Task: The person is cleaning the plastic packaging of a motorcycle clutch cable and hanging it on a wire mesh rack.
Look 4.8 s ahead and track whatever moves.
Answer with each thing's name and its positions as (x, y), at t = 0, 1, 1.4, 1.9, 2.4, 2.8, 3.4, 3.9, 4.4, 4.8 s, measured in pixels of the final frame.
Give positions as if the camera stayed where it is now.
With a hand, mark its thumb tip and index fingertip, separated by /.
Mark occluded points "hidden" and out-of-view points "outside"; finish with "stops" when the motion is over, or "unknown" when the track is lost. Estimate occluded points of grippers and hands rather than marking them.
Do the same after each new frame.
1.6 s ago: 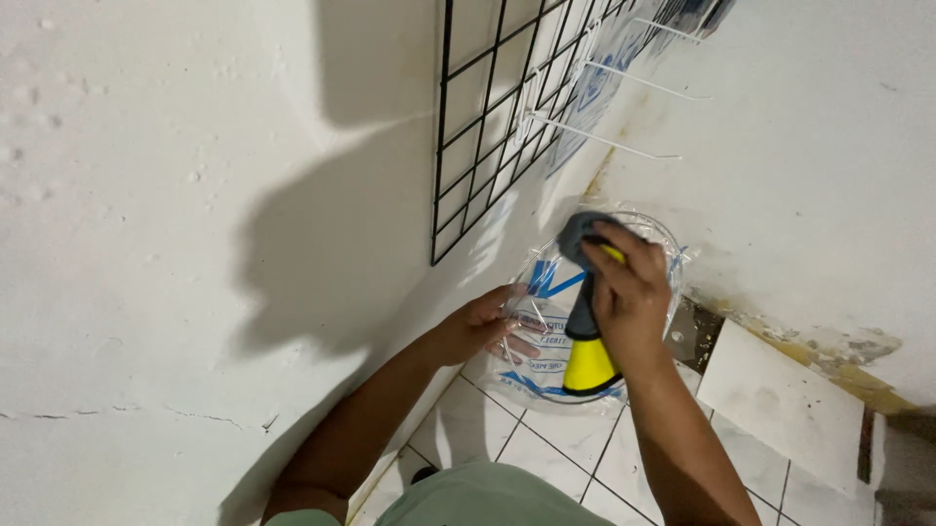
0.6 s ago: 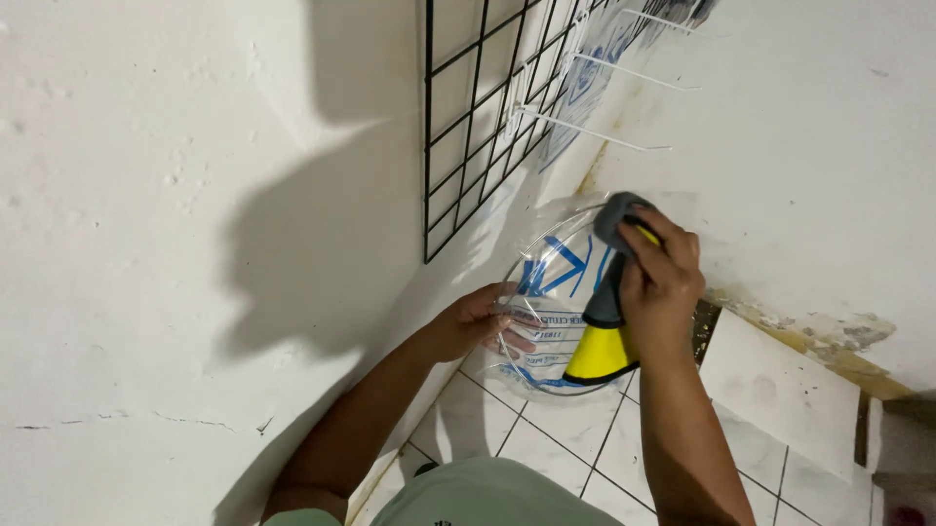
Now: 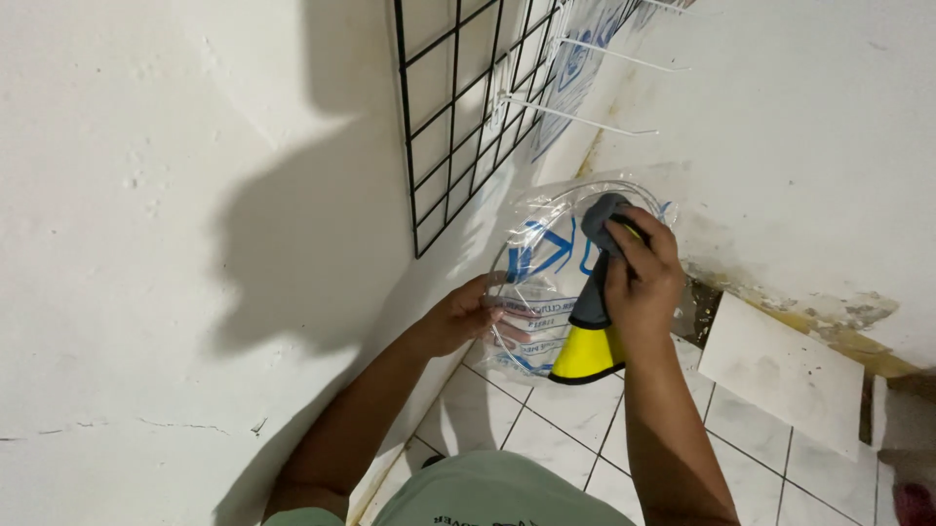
clutch cable in clear plastic bag with blue print: (579, 278) (625, 289) (607, 259) (591, 236) (576, 231) (570, 227) (598, 251) (608, 333) (609, 305) (608, 292)
gray and yellow cleaning cloth: (594, 297) (555, 370) (535, 382) (536, 388) (538, 392) (639, 345) (651, 338) (704, 338) (712, 305) (711, 290)
left hand: (501, 308)/(518, 273) (505, 310)/(520, 274) (500, 299)/(507, 261) (499, 298)/(502, 256) (499, 289)/(496, 242) (491, 291)/(485, 246) (508, 311)/(511, 255) (497, 305)/(528, 273) (514, 315)/(524, 265) (513, 306)/(511, 256)
right hand: (607, 253)/(589, 232) (564, 343)/(538, 334) (547, 357)/(525, 347) (564, 369)/(548, 349) (554, 359)/(533, 347) (661, 330)/(656, 306) (666, 330)/(721, 309) (726, 340)/(745, 308) (735, 299)/(757, 267) (730, 277)/(752, 244)

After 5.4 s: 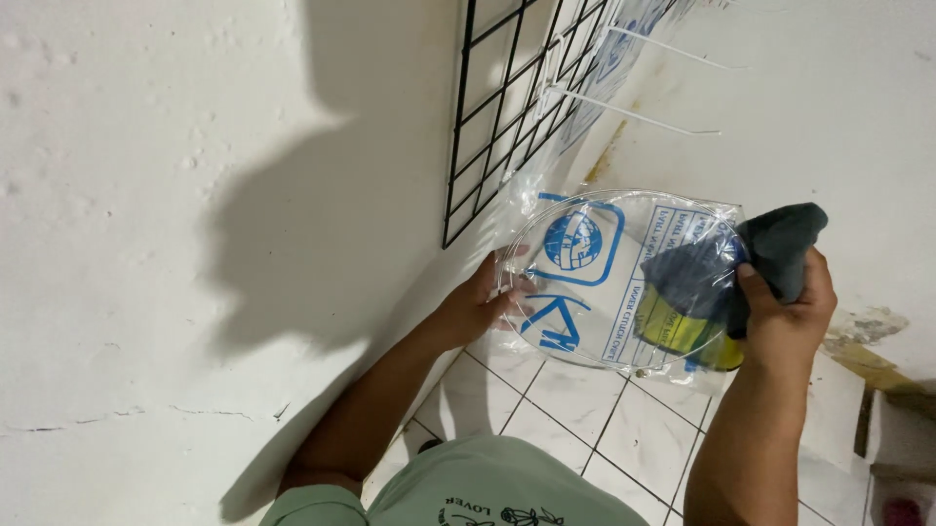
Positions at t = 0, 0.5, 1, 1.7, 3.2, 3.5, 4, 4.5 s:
clutch cable in clear plastic bag with blue print: (620, 283) (637, 282) (631, 276) (614, 266) (614, 277) (604, 277) (603, 279) (591, 274)
gray and yellow cleaning cloth: (727, 286) (813, 341) (823, 395) (622, 257) (632, 264) (614, 269) (607, 264) (665, 276)
left hand: (522, 293)/(522, 247) (511, 288)/(514, 240) (498, 279)/(499, 230) (505, 294)/(509, 243) (512, 306)/(516, 255) (512, 307)/(519, 259) stops
right hand: (748, 272)/(777, 238) (833, 338)/(862, 310) (823, 373)/(884, 381) (579, 249)/(571, 240) (614, 248)/(611, 237) (598, 253)/(597, 235) (584, 245)/(578, 233) (673, 240)/(679, 222)

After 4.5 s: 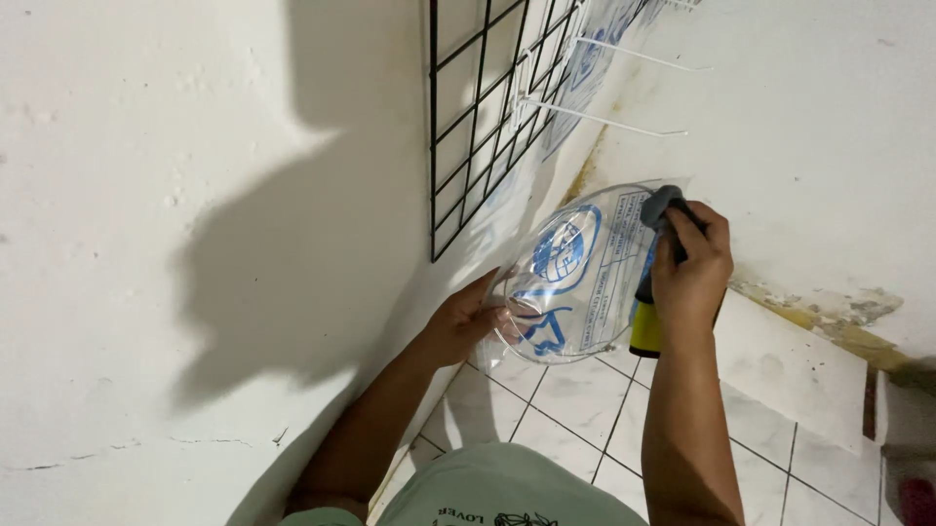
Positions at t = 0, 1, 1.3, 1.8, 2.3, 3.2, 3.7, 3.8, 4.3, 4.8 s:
clutch cable in clear plastic bag with blue print: (582, 272) (588, 253) (599, 300) (620, 268) (624, 315) (610, 315) (595, 308) (582, 294) stops
gray and yellow cleaning cloth: (655, 267) (605, 358) (610, 336) (636, 352) (674, 358) (670, 340) (781, 300) (748, 325) (585, 307) (563, 300)
left hand: (503, 311)/(508, 266) (490, 302)/(488, 256) (477, 284)/(463, 240) (495, 296)/(483, 245) (509, 311)/(523, 268) (504, 335)/(526, 284) (505, 322)/(523, 277) (504, 321)/(521, 274) (507, 325)/(533, 292) (507, 324)/(531, 295)
right hand: (660, 232)/(664, 213) (637, 315)/(636, 296) (662, 343)/(647, 318) (669, 347)/(665, 327) (693, 337)/(691, 322) (683, 310)/(680, 302) (773, 298)/(783, 269) (701, 316)/(707, 303) (591, 284)/(580, 266) (579, 302)/(570, 284)

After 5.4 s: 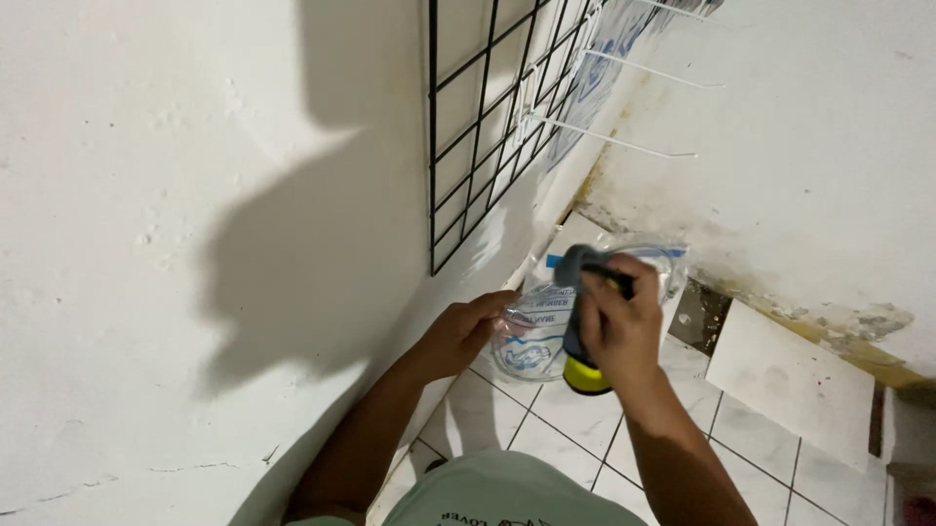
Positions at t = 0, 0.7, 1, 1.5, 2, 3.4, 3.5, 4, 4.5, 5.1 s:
clutch cable in clear plastic bag with blue print: (582, 307) (565, 286) (582, 283) (605, 314) (601, 291) (590, 265) (602, 267) (597, 265) (575, 229) (550, 236)
gray and yellow cleaning cloth: (584, 319) (599, 336) (627, 374) (665, 324) (679, 329) (554, 323) (554, 325) (558, 330) (541, 355) (609, 327)
left hand: (496, 322)/(519, 295) (489, 312)/(505, 284) (487, 293)/(496, 253) (499, 265)/(509, 247) (508, 264)/(517, 213) (504, 283)/(510, 235) (505, 287)/(509, 233) (496, 283)/(503, 235) (482, 268)/(480, 221) (470, 266)/(466, 222)
right hand: (585, 288)/(577, 277) (624, 287)/(629, 268) (650, 314)/(644, 310) (695, 327)/(708, 322) (692, 329)/(703, 340) (535, 271)/(527, 272) (528, 281)/(518, 280) (525, 288)/(517, 288) (522, 329)/(512, 329) (626, 281)/(619, 265)

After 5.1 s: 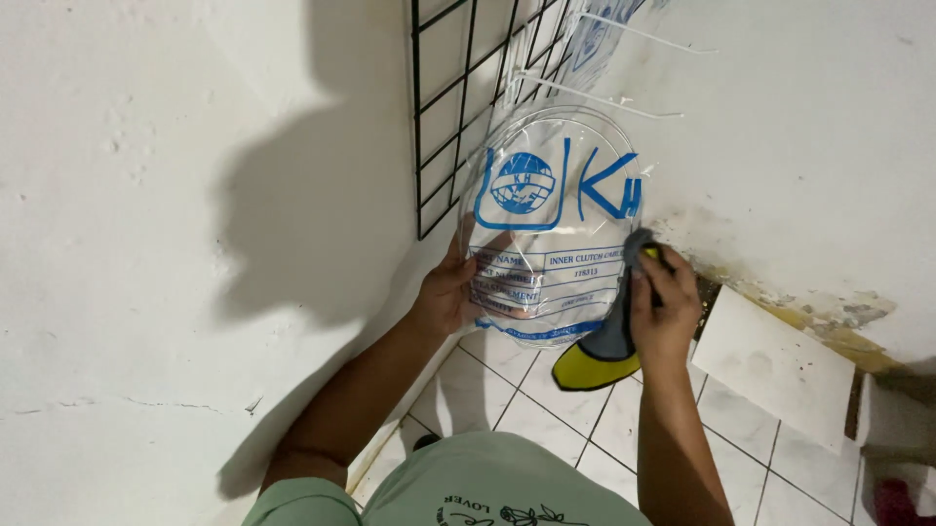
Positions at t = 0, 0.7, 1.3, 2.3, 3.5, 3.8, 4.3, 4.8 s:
clutch cable in clear plastic bag with blue print: (556, 231) (597, 268) (594, 264) (575, 249) (556, 279) (565, 299) (548, 298) (550, 287)
gray and yellow cleaning cloth: (611, 324) (630, 359) (645, 345) (671, 338) (582, 298) (545, 329) (602, 318) (594, 303)
left hand: (474, 258)/(472, 213) (495, 263)/(505, 224) (487, 260)/(489, 217) (479, 253)/(487, 219) (489, 273)/(499, 238) (484, 283)/(501, 252) (473, 289)/(489, 255) (471, 269)/(486, 239)
right hand: (630, 279)/(625, 263) (665, 320)/(698, 294) (651, 322)/(687, 295) (697, 327)/(723, 278) (579, 250)/(561, 217) (539, 297)/(516, 251) (614, 273)/(613, 226) (590, 261)/(565, 221)

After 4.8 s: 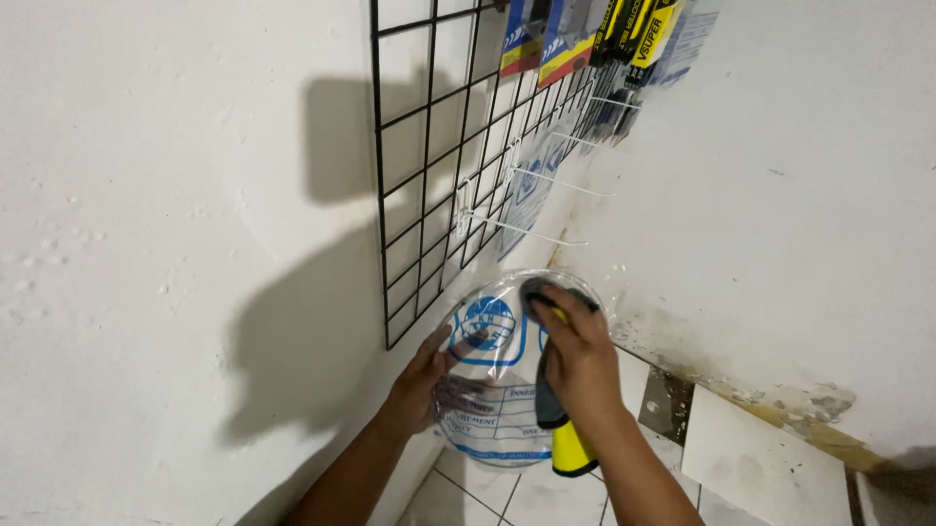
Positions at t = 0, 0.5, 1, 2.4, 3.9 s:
clutch cable in clear plastic bag with blue print: (519, 368) (523, 309) (535, 296) (528, 309) (555, 386)
gray and yellow cleaning cloth: (556, 380) (567, 439) (549, 428) (529, 476) (639, 402)
left hand: (444, 357)/(457, 327) (454, 315)/(460, 279) (463, 316)/(462, 283) (449, 345)/(447, 309) (478, 392)/(491, 363)
right hand: (548, 341)/(522, 308) (576, 400)/(570, 364) (559, 421)/(551, 385) (544, 437)/(526, 405) (660, 351)/(660, 317)

